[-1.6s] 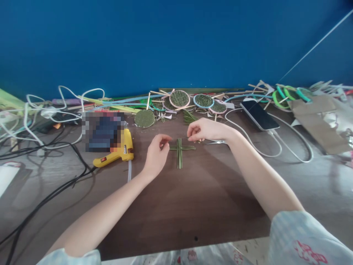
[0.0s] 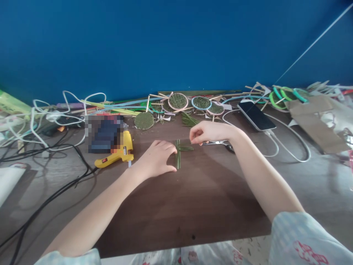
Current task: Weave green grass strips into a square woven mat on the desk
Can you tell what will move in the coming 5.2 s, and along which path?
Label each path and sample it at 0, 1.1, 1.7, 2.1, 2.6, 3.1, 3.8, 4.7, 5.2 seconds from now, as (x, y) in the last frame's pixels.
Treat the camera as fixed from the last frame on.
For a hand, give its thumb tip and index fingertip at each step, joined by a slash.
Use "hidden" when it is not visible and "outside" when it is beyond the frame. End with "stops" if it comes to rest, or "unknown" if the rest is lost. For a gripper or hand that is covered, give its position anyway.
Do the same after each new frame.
thin green grass strip: (183, 142) (182, 152) (181, 153) (180, 154) hidden hidden hidden hidden hidden
left hand: (175, 169)/(175, 156) (175, 166)/(176, 155) (174, 165)/(176, 155) (175, 164)/(177, 156) (170, 155)/(173, 152) (169, 154)/(173, 151) (168, 150)/(173, 151) (171, 154)/(177, 154) (172, 153)/(176, 153)
right hand: (194, 144)/(194, 144) (191, 158)/(192, 157) (190, 159)/(191, 159) (187, 161)/(187, 161) (183, 157)/(185, 157) (186, 157)/(187, 154) (186, 153)/(190, 154) stops

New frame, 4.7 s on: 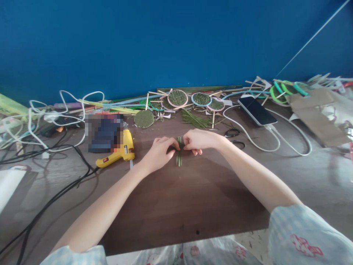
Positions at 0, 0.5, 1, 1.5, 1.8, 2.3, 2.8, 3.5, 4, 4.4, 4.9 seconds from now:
right hand: (187, 149)/(191, 150) (188, 150)/(191, 150) (189, 146)/(186, 145) (174, 145)/(179, 145) (182, 153)/(184, 158) (182, 166)/(183, 163) (182, 163)/(182, 162) (188, 144)/(186, 147) (186, 138)/(186, 137) (183, 136)/(184, 138) (182, 150)/(181, 153)

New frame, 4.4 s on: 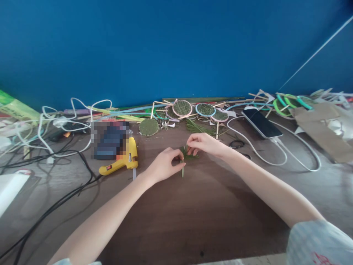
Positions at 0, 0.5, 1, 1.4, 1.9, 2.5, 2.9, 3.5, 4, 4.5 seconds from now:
left hand: (183, 164)/(183, 162) (177, 160)/(178, 159) (176, 159)/(178, 157) (175, 156)/(178, 156) (178, 158)/(180, 157) (180, 158)/(180, 160) stops
right hand: (187, 146)/(189, 147) (187, 160)/(186, 164) (190, 158)/(188, 158) (190, 158)/(187, 158) (186, 159)/(187, 157) (186, 159)/(187, 158) (187, 157)/(188, 157) stops

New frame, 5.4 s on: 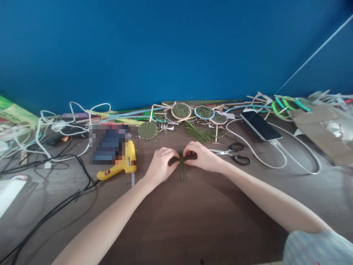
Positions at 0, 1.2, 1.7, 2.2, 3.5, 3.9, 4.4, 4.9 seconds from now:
thin green grass strip: hidden (198, 134) (200, 131) (201, 131) (181, 159) (182, 160) (191, 161) (189, 163)
left hand: (178, 163)/(179, 160) (183, 168)/(186, 170) (182, 165)/(186, 167) (173, 154)/(178, 157) (176, 160)/(177, 164) (171, 162)/(171, 161) (183, 183)/(180, 172) (181, 171)/(180, 172)
right hand: (187, 162)/(185, 158) (201, 136)/(204, 135) (203, 130)/(204, 131) (205, 128)/(204, 131) (187, 161)/(189, 163) (193, 159)/(194, 161) (202, 162)/(202, 164) (201, 179)/(203, 180)

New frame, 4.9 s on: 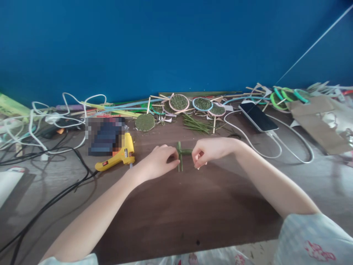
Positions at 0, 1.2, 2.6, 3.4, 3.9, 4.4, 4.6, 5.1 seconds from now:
left hand: (178, 161)/(178, 162) (177, 160)/(175, 158) (176, 156)/(175, 157) (174, 154)/(175, 155) (175, 153)/(175, 155) (169, 146)/(171, 146) (167, 145)/(170, 145) (165, 143)/(169, 143)
right hand: (198, 168)/(200, 170) (185, 161)/(194, 165) (183, 157)/(184, 152) (184, 153)/(184, 153) (188, 141)/(187, 142) (202, 125)/(199, 124) (204, 124)/(200, 122) (202, 121)/(201, 124)

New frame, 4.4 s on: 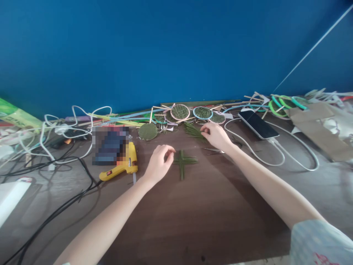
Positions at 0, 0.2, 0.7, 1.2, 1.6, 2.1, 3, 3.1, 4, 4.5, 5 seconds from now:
thin green grass strip: (196, 132) (197, 130) (196, 129) (183, 143) (179, 144) (185, 144) (184, 144) (184, 144) (184, 147) stops
left hand: (171, 154)/(174, 154) (170, 154)/(173, 153) (168, 152)/(171, 151) (164, 147)/(168, 146) (165, 148)/(169, 147) (179, 156)/(178, 150) stops
right hand: (203, 133)/(201, 132) (205, 132)/(202, 130) (203, 130)/(203, 132) (193, 141)/(192, 142) (192, 145)/(191, 147) (195, 141)/(194, 142) (193, 141)/(194, 142) (193, 142)/(194, 143) (193, 147)/(193, 149) stops

